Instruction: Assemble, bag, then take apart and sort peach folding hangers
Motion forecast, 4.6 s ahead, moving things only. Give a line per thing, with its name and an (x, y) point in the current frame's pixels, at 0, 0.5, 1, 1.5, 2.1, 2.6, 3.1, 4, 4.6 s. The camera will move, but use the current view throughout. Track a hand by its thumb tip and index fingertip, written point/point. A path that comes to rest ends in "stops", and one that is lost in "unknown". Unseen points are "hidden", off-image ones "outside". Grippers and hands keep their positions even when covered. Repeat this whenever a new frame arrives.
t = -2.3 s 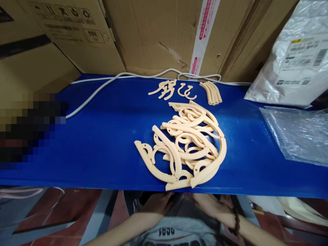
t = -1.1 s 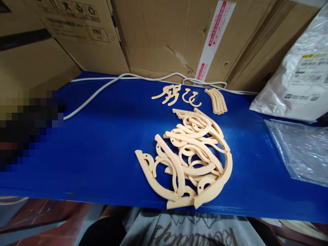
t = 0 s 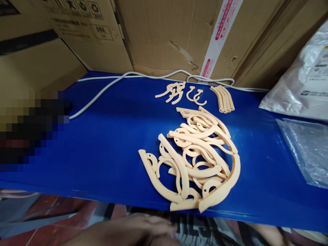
peach folding hanger: (202, 144) (202, 144) (202, 144) (202, 144) (200, 142) (214, 104) (247, 83) (203, 55) (207, 69)

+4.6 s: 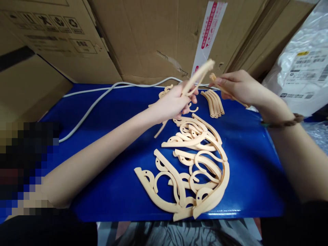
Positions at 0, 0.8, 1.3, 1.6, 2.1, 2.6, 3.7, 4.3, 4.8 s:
peach folding hanger: (195, 79) (188, 77) (214, 65) (219, 67) (254, 70) (233, 51) (239, 72) (230, 102) (223, 102)
peach hanger hook: hidden hidden hidden (191, 84) (192, 100) (186, 102) stops
peach hanger end clip: hidden hidden hidden hidden hidden (187, 78) (173, 91) (170, 96) (167, 97)
left hand: (192, 98)/(199, 92) (185, 74)/(183, 77) (192, 67)/(196, 72) (194, 66)/(191, 85) (194, 94)/(190, 94) (201, 60)/(206, 67) (182, 84)/(178, 93) (174, 108)/(175, 96) (204, 109)/(207, 96)

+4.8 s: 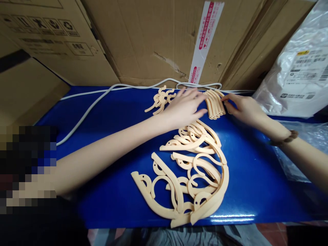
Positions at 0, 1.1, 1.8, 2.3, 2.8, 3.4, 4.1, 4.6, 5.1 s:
peach folding hanger: (167, 191) (167, 191) (167, 191) (162, 177) (232, 106) (263, 106) (220, 76) (191, 97) (210, 112)
peach hanger end clip: hidden hidden hidden hidden (169, 81) (174, 93) hidden hidden (169, 100)
left hand: (202, 110)/(205, 97) (207, 117)/(213, 109) (200, 107)/(205, 102) (190, 103)/(190, 104) (189, 52)/(199, 71) (182, 81)/(180, 92) (213, 85)/(214, 94) (199, 108)/(208, 99) (216, 128)/(207, 122)
right hand: (225, 104)/(220, 101) (218, 108)/(223, 103) (203, 148)/(204, 150) (156, 162)/(165, 164) (202, 95)/(201, 80) (226, 68)/(218, 77) (264, 49)/(263, 45) (208, 90)/(209, 90) (230, 87)/(232, 94)

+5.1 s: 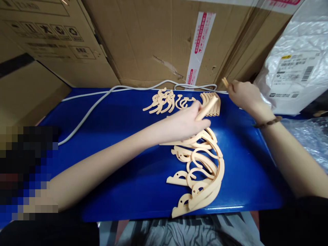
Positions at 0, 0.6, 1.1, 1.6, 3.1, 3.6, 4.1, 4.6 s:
peach folding hanger: (205, 109) (190, 104) (198, 78) (208, 86) (203, 88) (247, 87) (230, 104) (223, 105)
peach folding hanger: (200, 131) (200, 131) (200, 131) (200, 131) (200, 131) (200, 131) (200, 131) (193, 126)
curved peach hanger arm: (228, 85) (222, 102) (220, 105) stops
peach hanger hook: hidden hidden hidden (192, 90) hidden (187, 103) stops
peach hanger end clip: hidden hidden hidden hidden (193, 83) (166, 95) stops
left hand: (211, 124)/(203, 119) (205, 90)/(192, 110) (191, 63)/(181, 89) (194, 84)/(193, 90) (195, 83)/(196, 92) (166, 90)/(165, 87) (171, 118)/(177, 115) (172, 119)/(172, 118)
right hand: (223, 88)/(226, 94) (220, 93)/(222, 95) (197, 83)/(198, 97) (205, 83)/(205, 97) (203, 91)/(199, 95) (247, 81)/(239, 75) (232, 107)/(229, 108) (227, 104)/(219, 103)

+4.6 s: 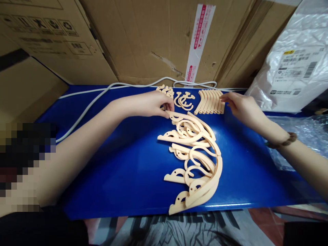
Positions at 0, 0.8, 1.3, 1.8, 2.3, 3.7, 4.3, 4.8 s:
peach folding hanger: (192, 124) (185, 126) (227, 108) (207, 85) (190, 65) (178, 88) (175, 84) (175, 86)
peach hanger end clip: hidden (176, 99) (180, 97) (168, 100) hidden hidden hidden hidden
curved peach hanger arm: hidden hidden hidden hidden hidden (199, 91) (204, 98) (203, 100)
left hand: (171, 116)/(170, 115) (194, 67)/(186, 86) (199, 65)/(186, 83) (178, 77)/(172, 66) (195, 75)/(196, 78) (172, 100)/(179, 92) (173, 96)/(177, 91) (175, 96)/(176, 92)
right hand: (227, 101)/(219, 100) (188, 81)/(190, 70) (201, 72)/(200, 76) unknown

